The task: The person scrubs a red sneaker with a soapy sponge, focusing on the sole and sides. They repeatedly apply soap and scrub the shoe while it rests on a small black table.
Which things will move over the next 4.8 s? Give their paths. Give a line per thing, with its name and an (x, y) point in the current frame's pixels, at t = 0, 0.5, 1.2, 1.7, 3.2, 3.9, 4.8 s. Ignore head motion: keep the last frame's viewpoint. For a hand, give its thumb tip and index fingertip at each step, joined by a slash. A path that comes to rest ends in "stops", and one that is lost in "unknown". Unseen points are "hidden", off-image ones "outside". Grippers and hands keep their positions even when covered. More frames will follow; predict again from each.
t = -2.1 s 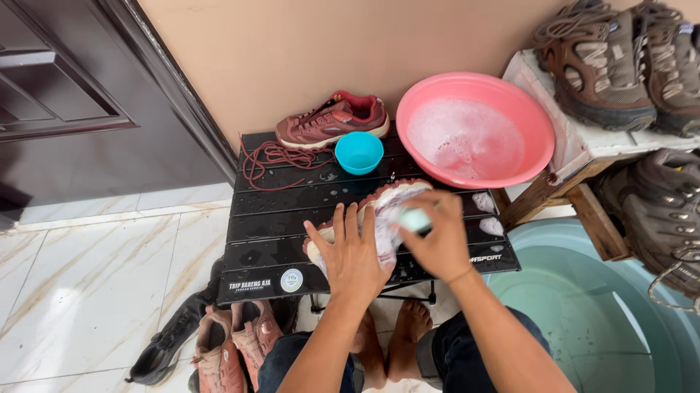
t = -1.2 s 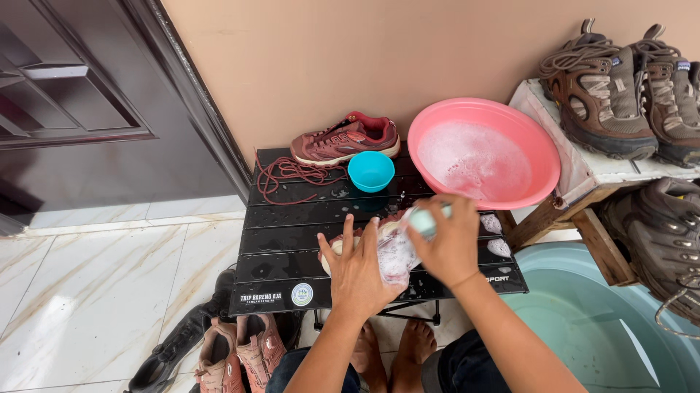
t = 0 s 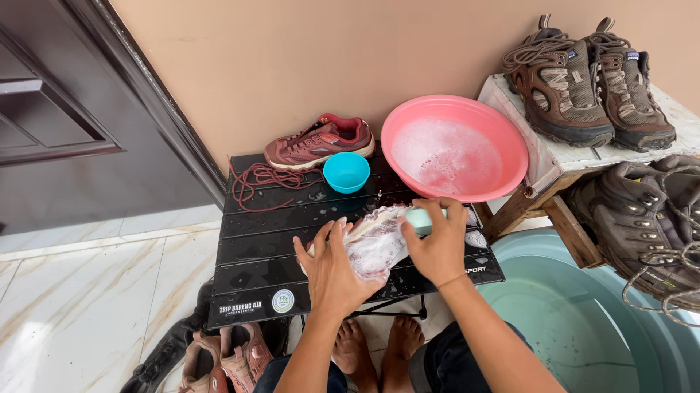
mint green scrub sponge: (421, 218) (434, 219) (404, 236) (387, 239) (409, 236) (393, 244) (417, 216)
left hand: (384, 272)/(344, 221) (385, 274)/(343, 224) (383, 274)/(346, 228) (380, 274)/(345, 228) (385, 272)/(360, 234) (374, 271)/(348, 234) (383, 277)/(349, 233)
right hand: (407, 226)/(416, 204) (421, 223)/(431, 204) (392, 242)/(397, 220) (376, 248)/(379, 227) (395, 243)/(400, 222) (378, 254)/(382, 238) (401, 219)/(416, 199)

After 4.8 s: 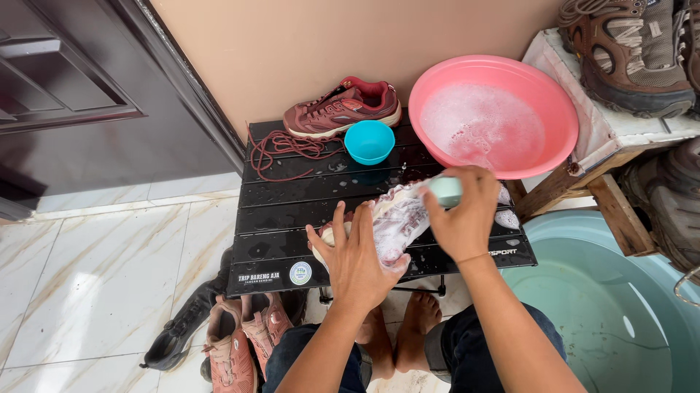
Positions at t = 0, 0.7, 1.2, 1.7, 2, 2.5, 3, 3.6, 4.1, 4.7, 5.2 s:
soapy red sneaker: (389, 222) (390, 221) (388, 224) (381, 220) (361, 217) (365, 221) (368, 221) (361, 220) (357, 229) (370, 215) (373, 214)
mint green scrub sponge: (445, 191) (457, 187) (451, 190) (415, 207) (430, 194) (435, 197) (434, 197) (402, 200) (378, 210) (379, 245) (380, 250)
left hand: (404, 254)/(370, 207) (405, 256)/(365, 208) (400, 255)/(364, 207) (394, 253)/(362, 203) (365, 255)/(334, 198) (367, 258)/(346, 208) (370, 257)/(350, 210) (377, 262)/(336, 197) (381, 264)/(335, 193) (364, 264)/(344, 197) (365, 262)/(339, 196)
right hand: (427, 194)/(445, 173) (440, 189)/(453, 171) (436, 195)/(447, 174) (400, 215)/(405, 193) (415, 200)/(426, 180) (420, 194)/(436, 181) (418, 200)/(433, 183) (390, 204)/(400, 187) (370, 215)/(371, 200) (365, 256)/(365, 239) (364, 263)/(364, 244)

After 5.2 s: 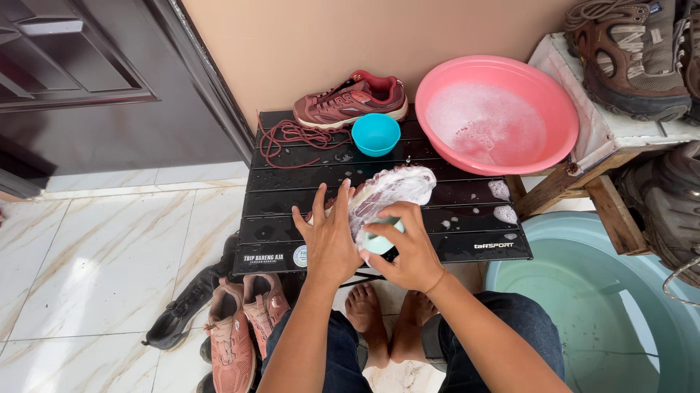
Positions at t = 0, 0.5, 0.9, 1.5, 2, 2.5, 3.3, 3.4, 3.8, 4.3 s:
soapy red sneaker: (375, 203) (372, 209) (371, 207) (373, 205) (384, 201) (381, 203) (371, 211) (365, 204) (366, 189) (364, 186)
mint green scrub sponge: (380, 238) (408, 204) (397, 215) (423, 189) (459, 184) (441, 191) (423, 205) (419, 213) (405, 232) (385, 234)
left hand: (365, 249)/(343, 184) (379, 241)/(350, 188) (379, 239)/(349, 187) (381, 240)/(350, 186) (361, 205)/(360, 198) (379, 221)/(362, 178) (364, 203)/(351, 186) (349, 193)/(327, 171) (361, 184)/(342, 150) (371, 258)/(368, 197)
right hand: (364, 250)/(365, 231) (391, 208)/(404, 189) (385, 219)/(385, 204) (409, 194)/(416, 175) (442, 180)/(448, 172) (424, 193)/(438, 176) (409, 215)/(411, 197) (406, 221)/(405, 202) (395, 243)/(391, 223) (372, 243)/(374, 220)

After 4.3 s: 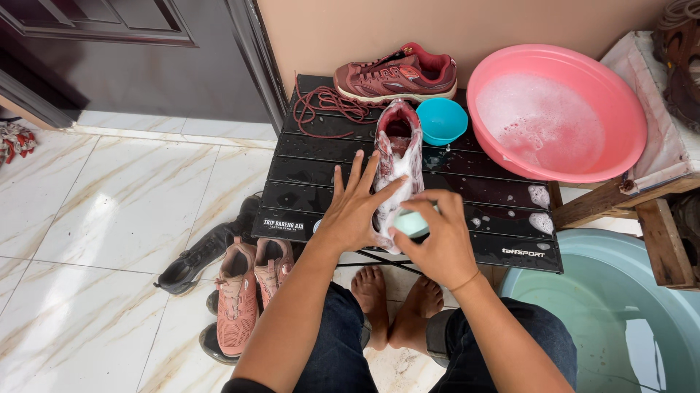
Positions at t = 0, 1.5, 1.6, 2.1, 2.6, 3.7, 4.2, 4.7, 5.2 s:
mint green scrub sponge: (412, 223) (411, 220) (400, 232) (403, 237) (407, 238) (436, 206) (421, 204) (420, 164) (434, 184)
left hand: (393, 244)/(402, 182) (392, 237)/(401, 181) (390, 234)/(400, 183) (390, 235)/(400, 180) (386, 233)/(399, 181) (408, 231)/(382, 161) (400, 225)/(372, 176) (396, 230)/(372, 185) (393, 231)/(373, 182)
right hand: (398, 230)/(403, 206) (399, 226)/(409, 204) (388, 238)/(392, 221) (390, 244)/(390, 227) (391, 244)/(394, 226) (423, 208)/(436, 191) (404, 212)/(414, 189) (409, 173)/(407, 156) (421, 191)/(425, 168)

